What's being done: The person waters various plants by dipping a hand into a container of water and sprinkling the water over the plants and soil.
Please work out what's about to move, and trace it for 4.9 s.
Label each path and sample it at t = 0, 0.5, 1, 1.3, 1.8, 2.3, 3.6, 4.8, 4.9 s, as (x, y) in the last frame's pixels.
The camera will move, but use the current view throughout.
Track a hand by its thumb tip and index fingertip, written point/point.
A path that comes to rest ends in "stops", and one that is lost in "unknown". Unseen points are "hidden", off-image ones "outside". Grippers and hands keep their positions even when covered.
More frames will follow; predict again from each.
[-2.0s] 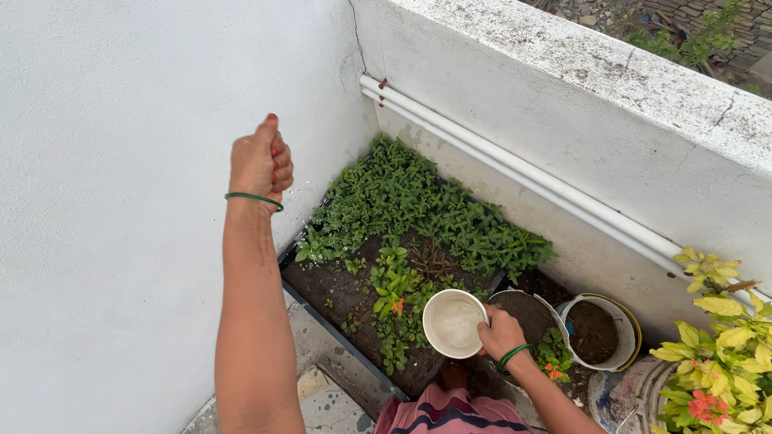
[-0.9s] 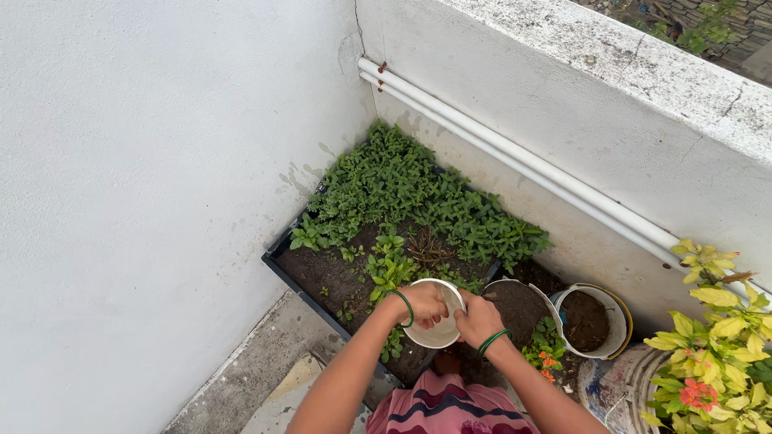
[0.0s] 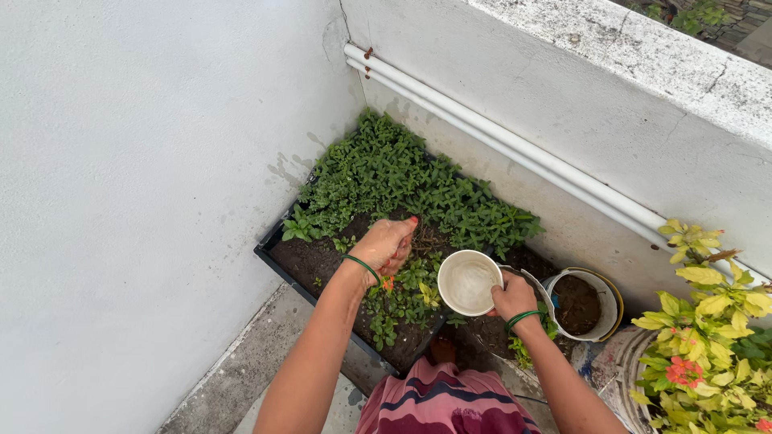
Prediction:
small white plastic water container: (470, 282) (466, 289) (459, 295) (451, 297) (436, 303) (441, 308) (411, 304) (312, 356) (317, 353)
left hand: (415, 217)/(397, 243) (356, 249)/(346, 277) (279, 194)/(291, 216) (389, 272)/(396, 262) (424, 334)/(422, 334) (427, 339)/(427, 338) (408, 334)/(409, 332) (325, 385)/(325, 381) (331, 383)/(330, 381)
right hand: (495, 288)/(493, 277) (492, 293)/(486, 281) (484, 296)/(479, 283) (476, 300)/(471, 289) (463, 297)/(471, 271) (426, 290)/(420, 295) (405, 299)/(401, 305) (454, 232)/(459, 246) (454, 205)/(459, 221)

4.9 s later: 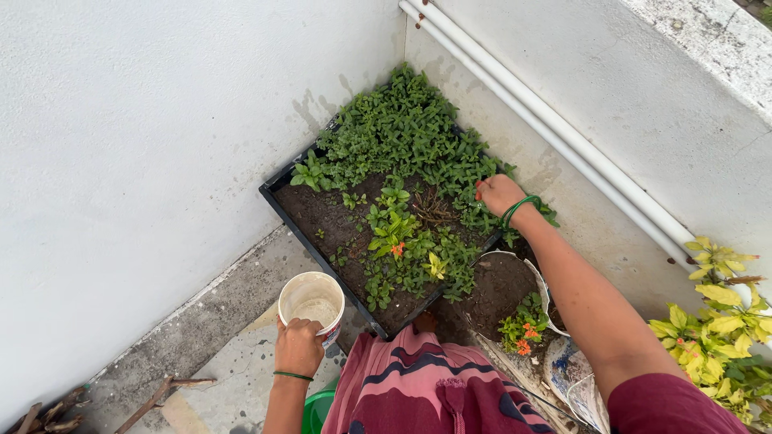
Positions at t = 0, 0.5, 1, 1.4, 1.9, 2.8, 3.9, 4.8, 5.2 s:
small white plastic water container: (311, 305) (380, 280) (395, 281) (388, 301) (427, 266) (496, 272) (425, 283) (593, 420) (514, 361)
left hand: (320, 336)/(320, 334) (379, 316)/(378, 315) (391, 315)/(392, 308) (408, 293)/(407, 295) (440, 271)/(434, 280) (274, 134)/(285, 147) (415, 306)/(420, 301) (425, 196)/(430, 195) (471, 301)/(475, 292)
right hand: (479, 184)/(480, 201) (433, 237)/(436, 235) (418, 264)/(416, 259) (409, 282)/(406, 270) (454, 260)/(450, 255) (525, 278)/(520, 270) (457, 287)/(451, 279) outside (541, 375)/(557, 366)

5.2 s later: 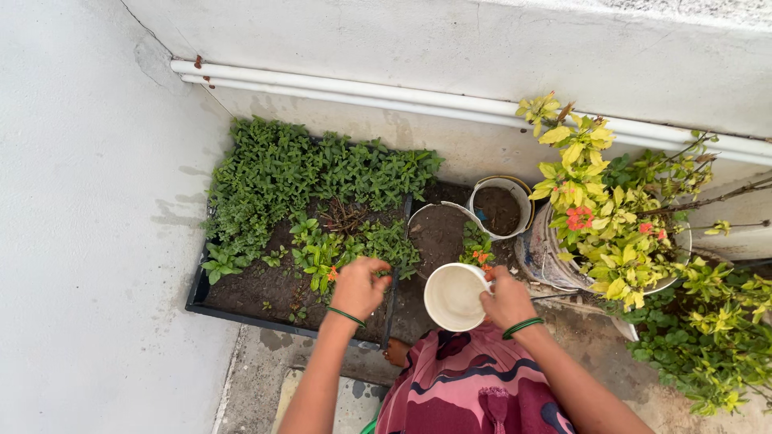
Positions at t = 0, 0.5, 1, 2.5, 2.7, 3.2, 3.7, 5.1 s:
small white plastic water container: (458, 297) (441, 319) (474, 286) (534, 279) (529, 279) (518, 278) (494, 274) (534, 259)
left hand: (386, 279)/(386, 269) (434, 314)/(429, 299) (479, 262)/(479, 271) (440, 166)/(441, 172) (442, 168)/(445, 179) (453, 184)/(454, 201) (473, 283)/(471, 273) (481, 206)/(481, 214)
right hand: (483, 293)/(491, 276) (471, 310)/(469, 292) (504, 288)/(506, 275) (559, 296)/(568, 288) (554, 295)/(564, 287) (542, 293)/(550, 285) (522, 287)/(530, 275) (553, 280)/(566, 274)

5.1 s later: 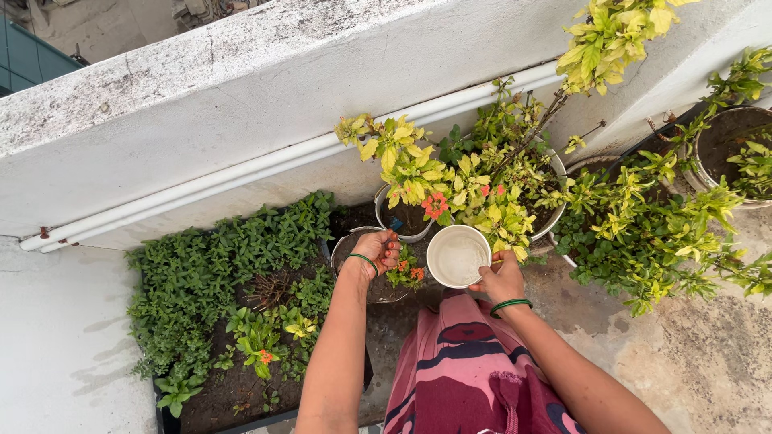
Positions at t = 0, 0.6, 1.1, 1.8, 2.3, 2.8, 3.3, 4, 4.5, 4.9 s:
small white plastic water container: (458, 256) (462, 259) (460, 263) (422, 285) (440, 263) (464, 255) (465, 259) stops
left hand: (390, 229)/(391, 238) (364, 238)/(366, 244) (315, 233)/(316, 231) (426, 282)/(425, 274) (431, 243)/(429, 247) (399, 240)/(399, 244) (397, 248)/(396, 251) (382, 256)/(383, 259) (375, 252)/(381, 258) (369, 246)/(376, 255)
right hand: (482, 269)/(492, 257) (484, 272)/(495, 260) (485, 275)/(495, 264) (451, 289)/(456, 274) (462, 273)/(470, 261) (486, 269)/(498, 257) (487, 272)/(497, 261) stops

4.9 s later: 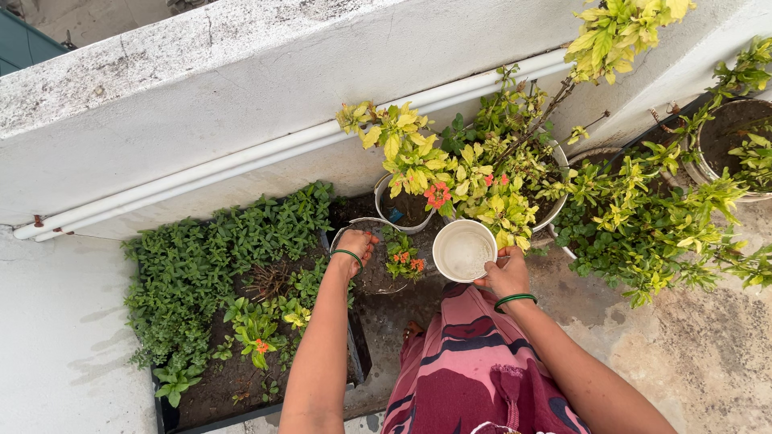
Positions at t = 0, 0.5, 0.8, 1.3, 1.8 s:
small white plastic water container: (464, 251) (462, 254) (456, 259) (417, 280) (440, 262)
left hand: (368, 234)/(375, 243) (364, 239)/(371, 238) (376, 242)/(375, 229) (427, 283)/(424, 275) (418, 237)/(418, 242)
right hand: (487, 265)/(497, 253) (484, 266)/(494, 255) (478, 270)/(489, 258) (447, 287)/(451, 269) (464, 273)/(472, 259)

